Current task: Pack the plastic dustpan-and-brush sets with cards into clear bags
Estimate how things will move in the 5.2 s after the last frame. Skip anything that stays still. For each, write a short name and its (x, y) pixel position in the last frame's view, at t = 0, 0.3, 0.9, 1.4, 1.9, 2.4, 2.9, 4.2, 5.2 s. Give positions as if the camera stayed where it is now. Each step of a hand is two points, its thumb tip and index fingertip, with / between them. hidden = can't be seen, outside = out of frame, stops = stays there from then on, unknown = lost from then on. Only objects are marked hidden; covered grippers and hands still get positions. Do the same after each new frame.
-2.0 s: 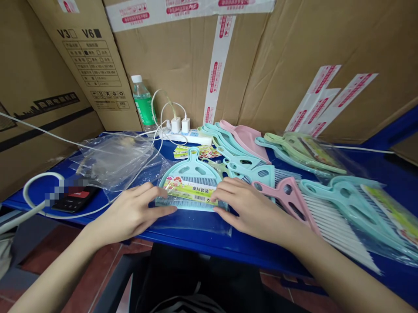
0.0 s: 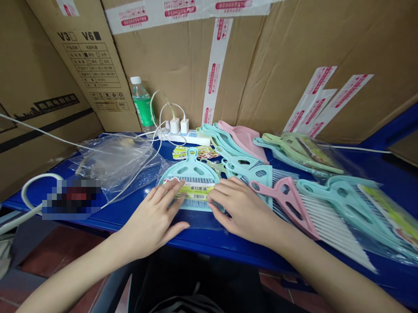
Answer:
left hand: (188, 223)/(185, 198) (182, 221)/(184, 200) (162, 199)/(167, 199) (159, 203)/(164, 204) (152, 205)/(163, 208) (158, 212)/(163, 210) (159, 196)/(162, 202) (164, 193)/(160, 202) (157, 191)/(159, 192)
right hand: (211, 201)/(211, 210) (211, 201)/(211, 210) (220, 207)/(209, 208) (215, 203)/(215, 213) (224, 208)/(216, 218) (225, 242)/(215, 218) (215, 204)/(217, 215) (218, 197)/(214, 203) (217, 197)/(210, 192)

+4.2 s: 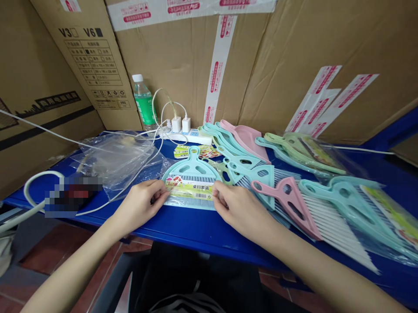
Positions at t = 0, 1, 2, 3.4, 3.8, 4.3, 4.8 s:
left hand: (166, 191)/(162, 200) (158, 189)/(161, 190) (161, 189)/(164, 193) (167, 199)/(184, 195) (168, 199)/(185, 195) (169, 198)/(184, 195) (172, 199)/(186, 195)
right hand: (220, 196)/(216, 202) (219, 196)/(212, 191) (222, 197)/(212, 191) (223, 193)/(214, 189) (225, 191)/(216, 188) (216, 191)/(209, 193) (198, 210)/(190, 195)

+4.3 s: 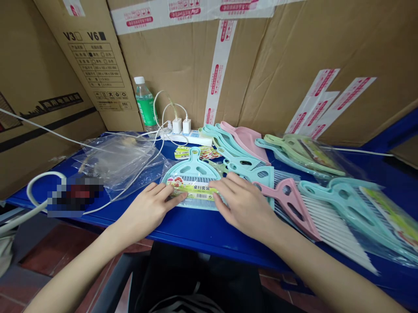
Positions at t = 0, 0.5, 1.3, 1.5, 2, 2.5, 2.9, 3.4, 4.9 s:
left hand: (169, 199)/(185, 195) (172, 199)/(186, 195) (167, 197)/(180, 192) (164, 196)/(177, 192) (152, 192)/(165, 189) (154, 195)/(164, 190) (163, 191)/(163, 193) (162, 191)/(163, 194) (165, 198)/(178, 194)
right hand: (216, 191)/(210, 194) (199, 210)/(190, 196) (205, 201)/(199, 198) (207, 199)/(203, 200) (211, 195)/(213, 204) (222, 194)/(226, 209) (224, 194)/(230, 208) (224, 194)/(226, 203) (204, 205)/(198, 196)

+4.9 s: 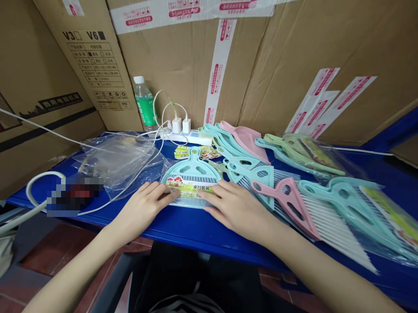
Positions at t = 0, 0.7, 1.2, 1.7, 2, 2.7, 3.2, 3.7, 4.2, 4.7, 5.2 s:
left hand: (164, 197)/(178, 194) (179, 199)/(183, 192) (178, 197)/(179, 193) (178, 197)/(178, 193) (178, 197)/(178, 194) (175, 195)/(174, 196) (173, 195)/(179, 191) stops
right hand: (204, 205)/(198, 195) (203, 207)/(196, 194) (204, 206)/(205, 200) (205, 205)/(210, 203) (208, 200)/(213, 204) (211, 197)/(214, 203) (211, 198)/(205, 198) (213, 200)/(197, 195) (212, 200)/(198, 194) (213, 201)/(195, 194) (211, 200)/(203, 199)

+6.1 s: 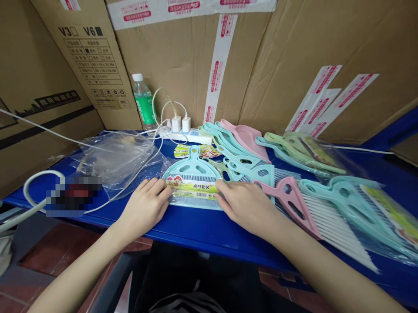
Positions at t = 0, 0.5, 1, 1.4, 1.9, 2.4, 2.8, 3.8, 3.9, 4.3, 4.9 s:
mint dustpan-and-brush set with card in a clear bag: (193, 182) (193, 182) (194, 178) (189, 182) (185, 183) (194, 173) (196, 174) (205, 175) (205, 175) (215, 169) (229, 178)
left hand: (164, 193)/(167, 199) (165, 193)/(169, 200) (168, 185)/(173, 186) (181, 166)/(183, 155) (178, 165)/(177, 147) (176, 159)/(175, 148) (178, 156)/(166, 141) (183, 154)/(170, 154) (184, 154)/(171, 155) (186, 158)/(176, 162) (189, 166)/(175, 183)
right hand: (220, 193)/(219, 195) (224, 194)/(218, 193) (228, 192)/(213, 179) (230, 194)/(215, 179) (227, 192)/(219, 183) (236, 155)/(232, 144) (223, 168)/(220, 160) (223, 167)/(253, 140) (222, 168)/(249, 138) (230, 165)/(253, 136) (233, 176)/(232, 165)

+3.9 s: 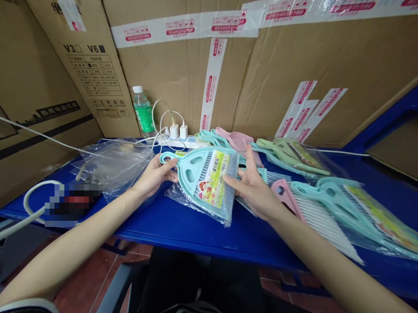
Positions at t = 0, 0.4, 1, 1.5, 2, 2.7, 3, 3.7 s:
mint dustpan-and-brush set with card in a clear bag: (204, 180) (214, 174) (227, 182) (226, 184) (226, 183) (228, 184) (227, 183) (231, 186)
left hand: (184, 161)/(172, 161) (187, 164)/(176, 168) (190, 171)/(176, 188) (191, 177)/(174, 191) (190, 177)/(174, 190) (190, 178)/(174, 196) (191, 180)/(173, 195) (192, 171)/(177, 189)
right hand: (221, 173)/(243, 144) (227, 169)/(247, 143) (231, 180)/(229, 170) (230, 183)/(237, 139) (229, 175)/(233, 148) (236, 166)/(223, 159) (234, 172)/(224, 154) (253, 202)/(245, 170)

